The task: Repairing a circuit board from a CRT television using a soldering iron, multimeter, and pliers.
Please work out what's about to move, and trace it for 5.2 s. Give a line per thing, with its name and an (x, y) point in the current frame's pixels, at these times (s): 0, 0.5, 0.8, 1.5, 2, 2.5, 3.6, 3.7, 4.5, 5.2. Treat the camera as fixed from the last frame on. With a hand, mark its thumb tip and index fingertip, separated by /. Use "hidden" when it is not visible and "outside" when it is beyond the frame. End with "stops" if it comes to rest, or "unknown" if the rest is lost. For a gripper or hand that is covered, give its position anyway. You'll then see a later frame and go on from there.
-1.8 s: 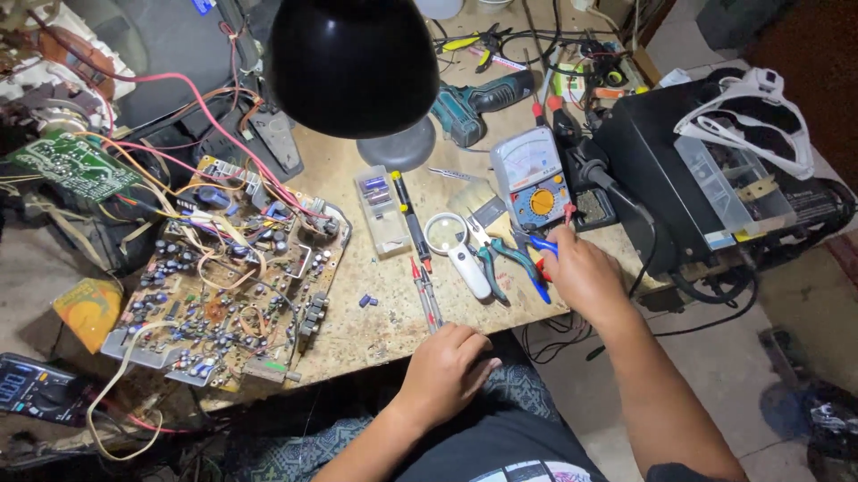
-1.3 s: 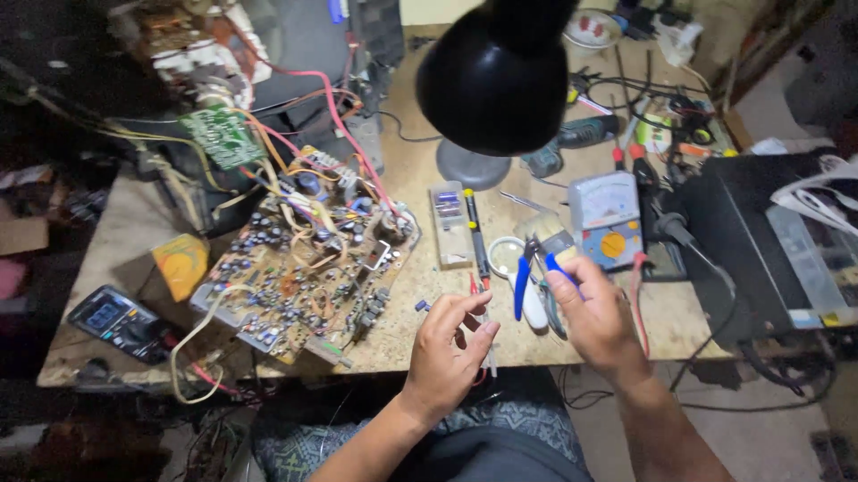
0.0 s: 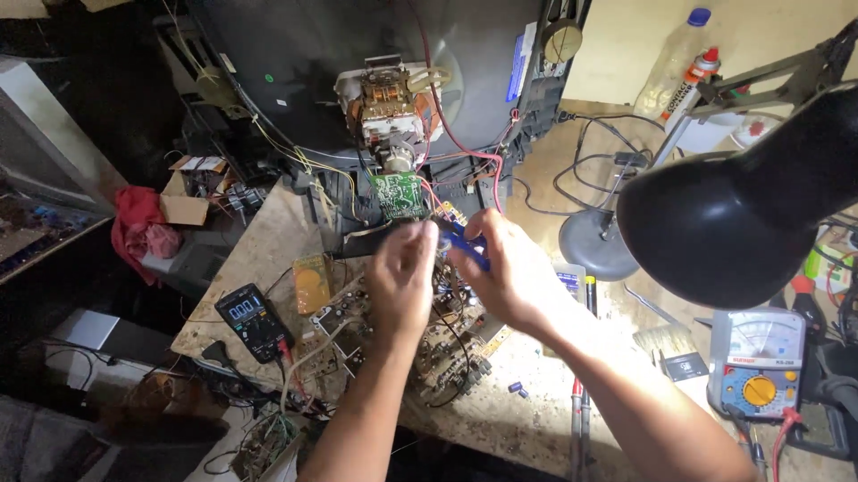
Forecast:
blue-handled flush cutters: (464, 245) (466, 262) (462, 239) (457, 238) (457, 238) (456, 237) (438, 240) (437, 240) (437, 245) (581, 338)
left hand: (436, 229)/(438, 234) (445, 248)/(439, 237) (439, 229)/(428, 224) (427, 215)/(421, 211) (425, 212)/(420, 208) (425, 210)/(422, 208) (400, 205)/(393, 200) (401, 205)/(396, 199) (406, 203)/(399, 200) (354, 404)/(355, 397)
right hand: (455, 257)/(466, 239) (480, 251)/(464, 276) (475, 232)/(471, 259) (460, 225)/(462, 256) (461, 224)/(461, 255) (458, 222)/(461, 254) (445, 225)/(439, 254) (447, 227)/(438, 255) (449, 229)/(438, 257) (611, 388)/(586, 363)

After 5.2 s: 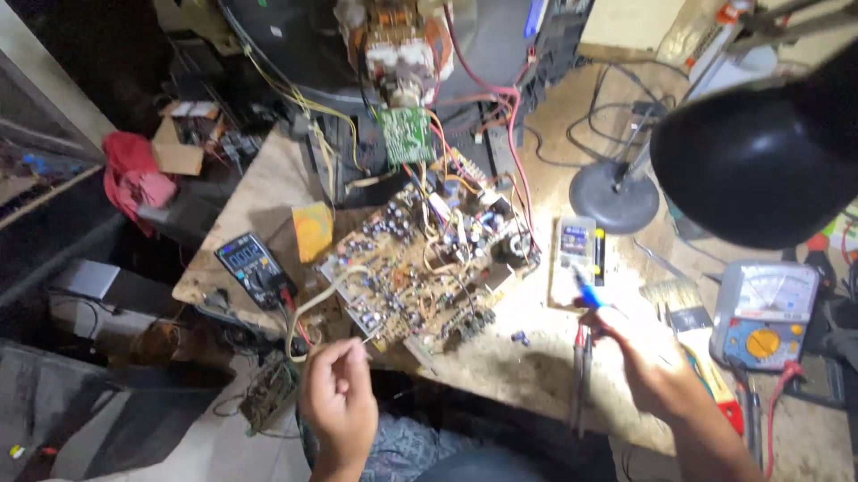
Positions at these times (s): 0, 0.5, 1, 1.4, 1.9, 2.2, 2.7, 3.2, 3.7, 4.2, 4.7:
blue-handled flush cutters: (587, 292) (644, 353) (658, 346) (659, 334) (673, 344) stops
small blue capacitor: (517, 336) (517, 336) (517, 336) (517, 336) (522, 346) (520, 355) (522, 355) (538, 355) (537, 358) stops
small blue capacitor: (524, 341) (524, 341) (524, 341) (524, 341) (524, 341) (524, 341) (549, 342) (627, 392) (621, 322) (617, 266) (617, 266)
left hand: (355, 352)/(356, 345) (392, 409)/(391, 415) (442, 425)/(422, 419) (509, 361)/(515, 344) (522, 352)/(521, 342) (520, 359)/(517, 353) (521, 360)/(518, 352) (532, 361)/(534, 353) stops
right hand: (615, 341)/(592, 316) (637, 371)/(653, 360) (644, 364)/(662, 361) (641, 351)/(663, 345) (586, 384)/(592, 372) (539, 359)/(544, 350) (554, 346)/(559, 347) (628, 397)/(630, 393) (627, 311)/(632, 309) (636, 275)/(638, 271) (585, 315)/(590, 306)

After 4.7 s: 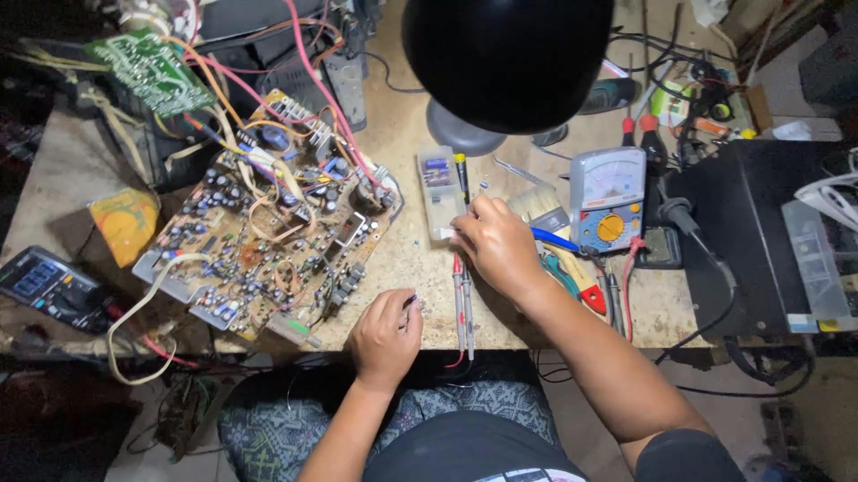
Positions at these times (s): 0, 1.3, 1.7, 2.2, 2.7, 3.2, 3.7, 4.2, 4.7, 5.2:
small clear plastic parts box: (441, 194) (781, 268) (778, 249) (773, 173) (760, 188) stops
red multimeter probe: (459, 300) (459, 300) (459, 300) (459, 300) (459, 300) (459, 300) (459, 300) (459, 300) (442, 296) (435, 330)
black multimeter probe: (468, 308) (468, 308) (468, 308) (468, 308) (468, 308) (468, 308) (468, 308) (468, 308) (456, 303) (447, 333)
left hand: (414, 303)/(414, 295) (409, 300)/(411, 295) (410, 300)/(411, 295) (413, 302)/(412, 295) (416, 301)/(418, 294) (411, 303)/(415, 295) (410, 302)/(414, 294) (413, 295)/(409, 281) (415, 296)/(404, 280) (420, 315)/(427, 302)
right hand: (456, 240)/(460, 230) (835, 346)/(833, 327) (812, 318)/(825, 297) (759, 233)/(795, 228) (680, 270)/(699, 253) (424, 244)/(429, 242) (475, 192)/(481, 207) (493, 261)/(493, 257) (454, 323)/(457, 284) (446, 355)/(450, 320)

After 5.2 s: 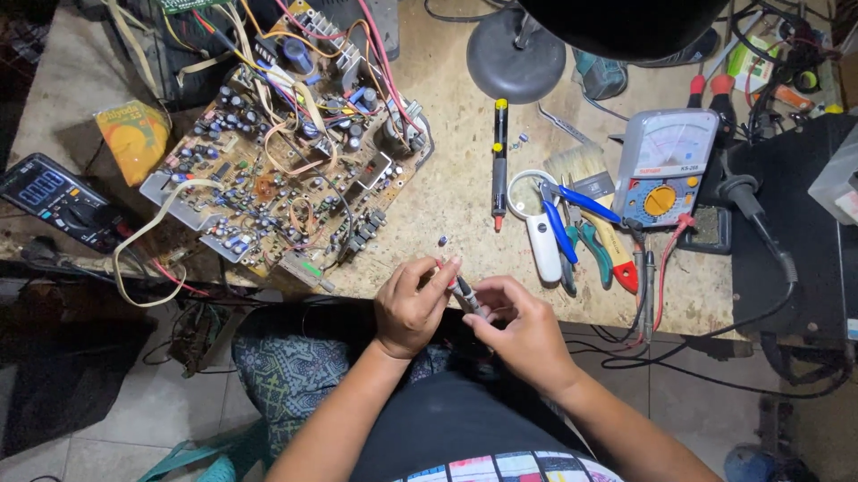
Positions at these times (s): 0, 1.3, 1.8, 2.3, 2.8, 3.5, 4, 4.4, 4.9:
red multimeter probe: (459, 293) (264, 463) (343, 386) (381, 343) (426, 297) (421, 294) (424, 297) (425, 297) (419, 303)
black multimeter probe: (471, 297) (356, 343) (439, 237) (454, 256) (497, 287) (512, 238) (508, 240) stops
left hand: (444, 276)/(454, 264) (274, 408)/(273, 375) (365, 341)/(367, 316) (409, 298)/(406, 283) (451, 269)/(440, 251) (454, 271)/(444, 257) (454, 270)/(446, 256) (456, 271)/(446, 258) (449, 273)/(442, 252)
right hand: (467, 320)/(475, 285) (363, 327)/(356, 319) (431, 244)/(434, 233) (440, 258)/(444, 245) (502, 255)/(499, 235) (477, 237)/(471, 233) (472, 238)/(466, 238) stops

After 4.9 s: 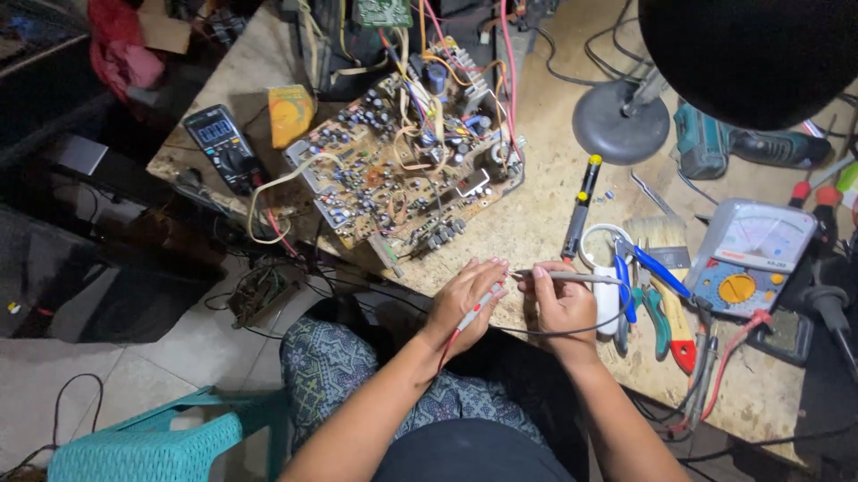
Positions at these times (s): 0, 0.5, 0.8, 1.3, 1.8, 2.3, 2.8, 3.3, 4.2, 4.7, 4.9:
red multimeter probe: (477, 308) (482, 303) (481, 303) (480, 303) (481, 304) (480, 303) (480, 303) (479, 304) (478, 304) (488, 319) (518, 306)
black multimeter probe: (570, 276) (568, 274) (569, 275) (569, 275) (567, 274) (567, 274) (567, 274) (567, 275) (566, 274) (513, 330) (531, 349)
right hand: (539, 268)/(534, 268) (537, 266)/(529, 271) (537, 268)/(530, 272) (537, 269)/(532, 271) (536, 269)/(531, 269) (536, 268)/(529, 271) (536, 269)/(530, 271) (536, 269)/(530, 272) (536, 266)/(532, 266) (496, 323)/(489, 301) (511, 319)/(508, 300)

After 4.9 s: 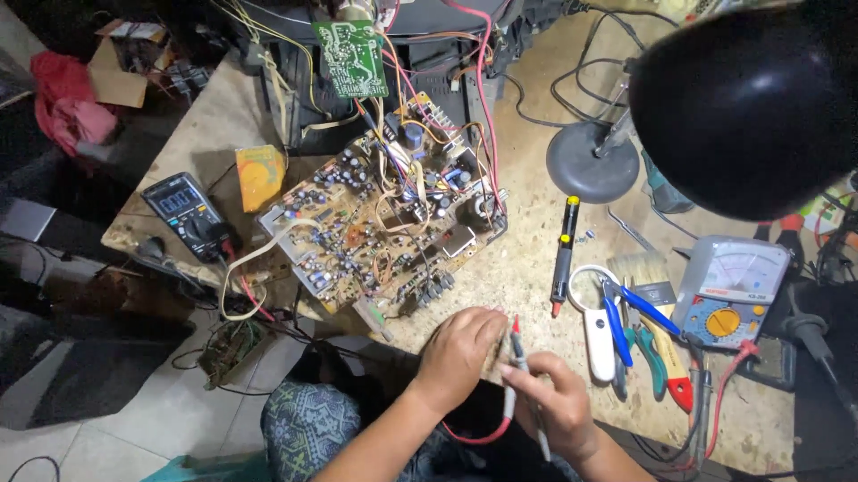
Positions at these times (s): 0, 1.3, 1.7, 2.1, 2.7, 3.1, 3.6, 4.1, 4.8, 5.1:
teal-handled needle-nose pliers: (639, 337) (639, 337) (635, 338) (656, 350) (678, 394) (644, 402) (556, 375) (550, 376) (546, 376) (543, 378)
red multimeter probe: (515, 364) (516, 314) stops
black multimeter probe: (535, 415) (532, 333) stops
left hand: (494, 339)/(505, 318) (501, 325)/(494, 303) (508, 318)/(502, 303) (501, 319)/(497, 304) (491, 310)/(487, 300) (496, 314)/(496, 309) (495, 327)/(489, 321) (494, 330)/(487, 326) stops
right hand: (511, 383)/(507, 365) (685, 354)/(694, 348) (641, 363)/(655, 351) (672, 375)/(686, 360) (692, 396)/(735, 432) (676, 432)/(629, 400) (559, 399)/(564, 402) (549, 398)/(558, 401) (543, 398)/(550, 397) (538, 401)/(545, 401)

